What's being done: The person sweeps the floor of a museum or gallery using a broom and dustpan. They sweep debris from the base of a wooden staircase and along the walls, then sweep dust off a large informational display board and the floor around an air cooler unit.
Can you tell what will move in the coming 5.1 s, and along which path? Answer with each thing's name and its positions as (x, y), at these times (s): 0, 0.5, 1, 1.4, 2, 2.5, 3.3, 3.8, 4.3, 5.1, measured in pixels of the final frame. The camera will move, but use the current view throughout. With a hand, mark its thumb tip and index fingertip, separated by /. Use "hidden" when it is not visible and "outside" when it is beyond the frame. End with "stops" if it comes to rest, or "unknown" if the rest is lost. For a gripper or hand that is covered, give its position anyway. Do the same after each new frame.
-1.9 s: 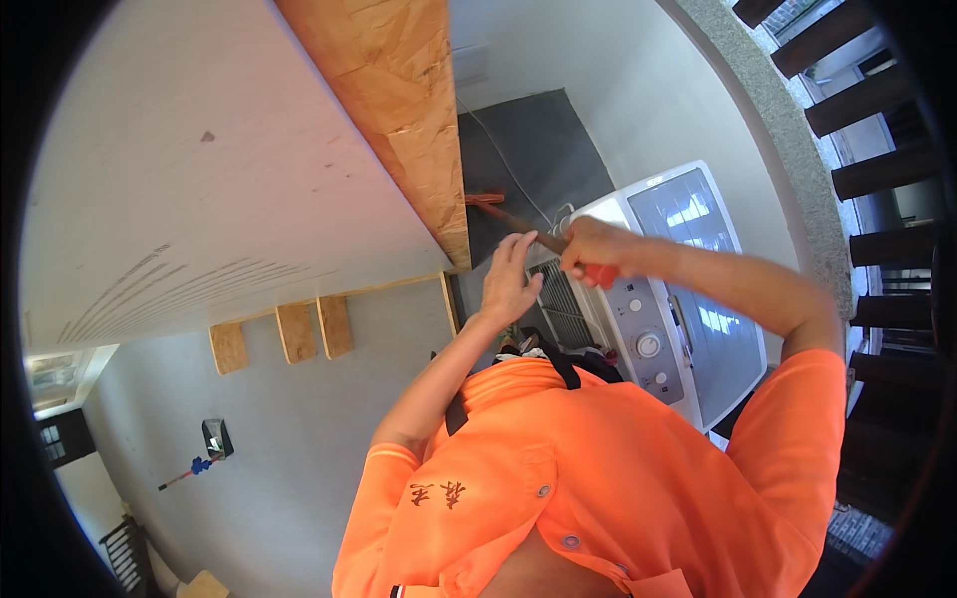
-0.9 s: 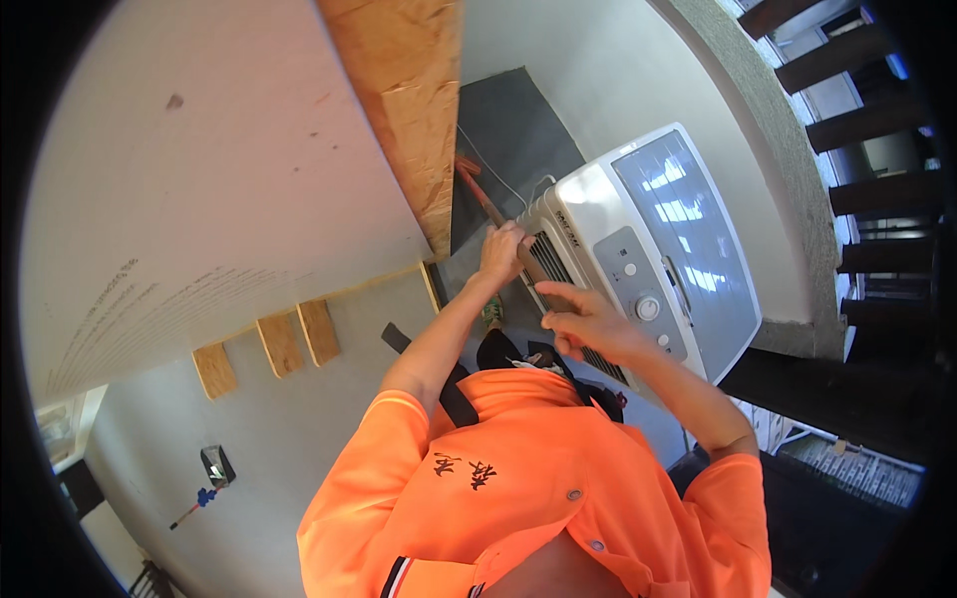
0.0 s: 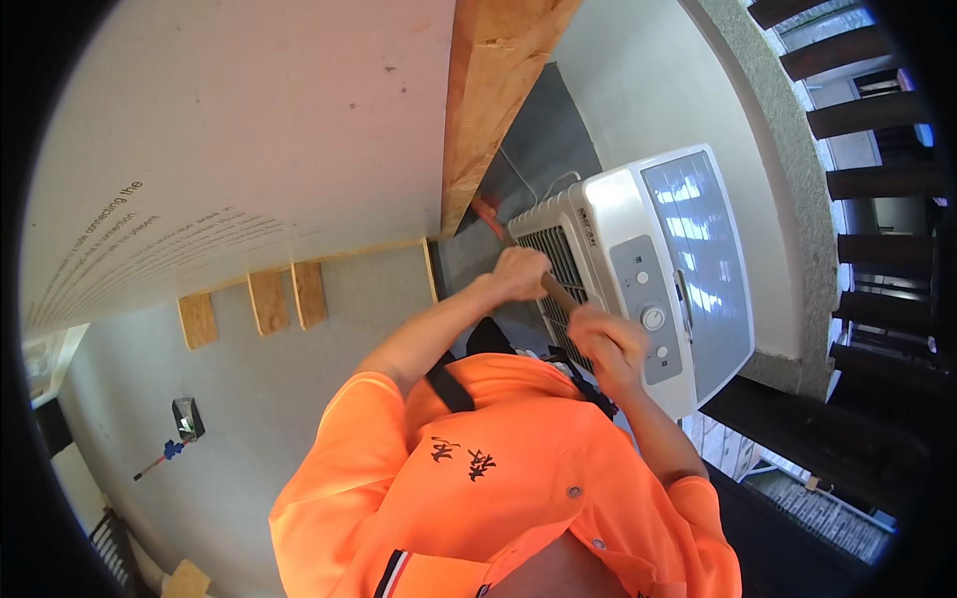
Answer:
orange broom with wooden handle: (511, 247) (520, 243) (512, 249) (497, 288) (500, 357) (539, 464) (548, 496) (507, 499) (499, 496) (472, 517)
left hand: (546, 282)/(537, 278) (566, 272)/(548, 276) (564, 278)/(549, 279) (578, 321)/(560, 320) (584, 368)/(570, 366) (589, 441)/(573, 441) (614, 478)/(594, 478) (566, 481)/(552, 481) (547, 485)/(534, 481) (530, 509)/(517, 503)
right hand: (589, 334)/(579, 329) (627, 326)/(610, 323) (613, 345)/(597, 336) (650, 429)/(629, 422) (651, 497)/(631, 494) (633, 549)/(623, 548) (651, 588)/(646, 585) (581, 594)/(580, 589) (529, 582)/(528, 577) outside

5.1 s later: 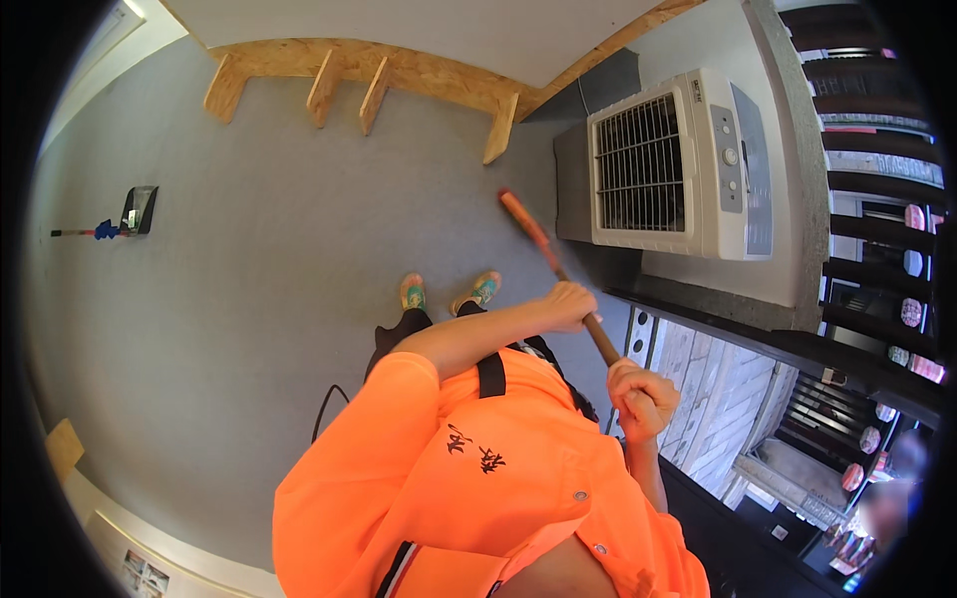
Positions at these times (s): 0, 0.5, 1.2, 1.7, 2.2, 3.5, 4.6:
orange broom with wooden handle: (564, 278) (533, 236) (601, 154) (622, 149) (579, 169) (542, 299) (540, 362)
left hand: (598, 321)/(581, 315) (592, 274)/(570, 274) (626, 192)/(607, 195) (636, 184)/(618, 190) (613, 236)/(593, 233) (510, 297)/(500, 293) (514, 383)/(511, 377)
right hand: (637, 394)/(628, 393) (662, 398)/(655, 393) (743, 263)/(737, 257) (757, 228)/(753, 228) (735, 268)/(731, 267) (595, 417)/(592, 420) (591, 495)/(587, 495)

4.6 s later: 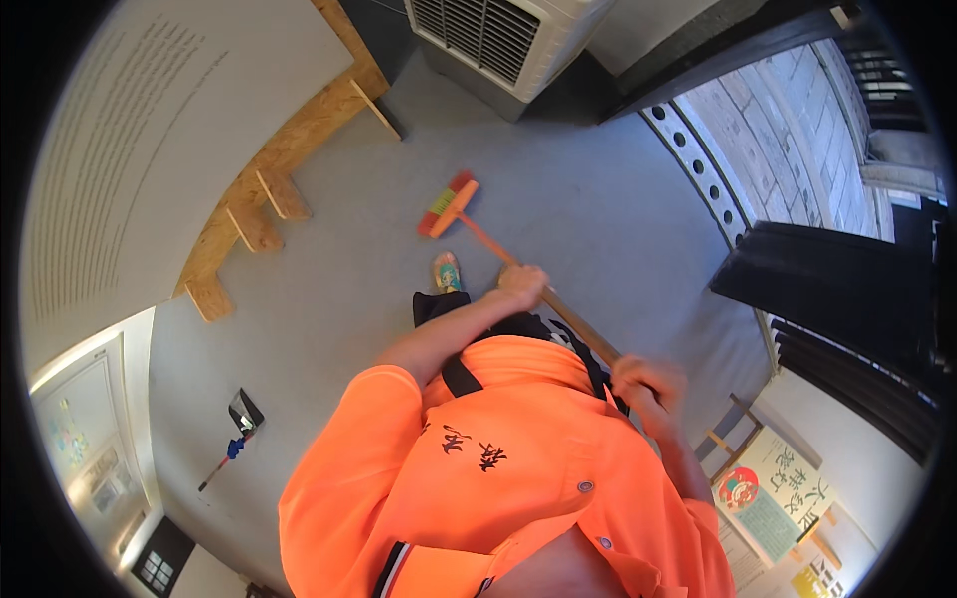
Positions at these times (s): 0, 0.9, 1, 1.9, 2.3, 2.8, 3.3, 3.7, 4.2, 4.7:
orange broom with wooden handle: (516, 268) (508, 309) (499, 321) (460, 268) (356, 313) (282, 355) (234, 384) (234, 412) (273, 438) (305, 543)
long-handled black dustpan: (244, 423) (244, 423) (244, 423) (244, 423) (244, 423) (244, 423) (244, 423) (244, 424) (240, 426) (206, 469)
left hand: (543, 292)/(538, 288) (470, 314)/(458, 284) (470, 317)/(463, 296) (387, 427)/(389, 423) (366, 434)/(369, 431) (278, 445)/(282, 441) (233, 478)/(237, 481) (214, 470)/(217, 471) (202, 456)/(208, 458) (176, 535)/(185, 538)
right hand: (634, 385)/(626, 389) (568, 339)/(558, 348) (568, 347)/(558, 352) (556, 286)/(572, 278) (360, 331)/(370, 323) (239, 373)/(243, 367) (231, 385)/(235, 382) (240, 425)/(245, 425) (290, 484)/(301, 482) (331, 574)/(340, 578)

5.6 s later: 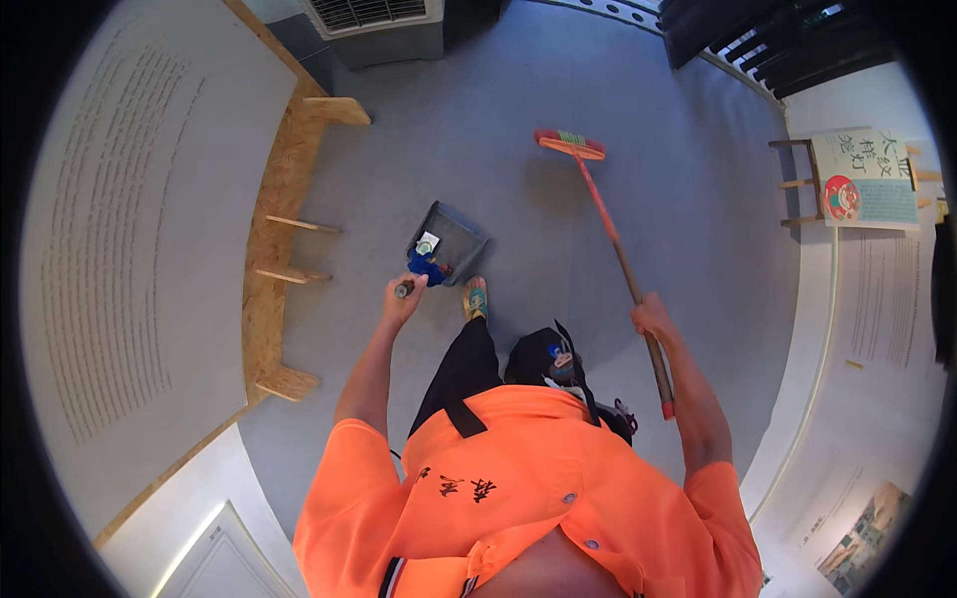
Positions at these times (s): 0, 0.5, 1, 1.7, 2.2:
orange broom with wooden handle: (619, 251) (582, 332) (651, 326) (592, 362) (669, 297)
long-handled black dustpan: (437, 254) (439, 257) (458, 264) (482, 265) (495, 204)
left hand: (425, 278)/(420, 288) (433, 265)/(431, 277) (446, 294)/(439, 296) (483, 283)/(476, 285) (497, 198)/(489, 206)
right hand: (633, 312)/(636, 317) (649, 428)/(651, 427) (663, 402)/(664, 400) (620, 461)/(620, 463) (657, 368)/(659, 373)

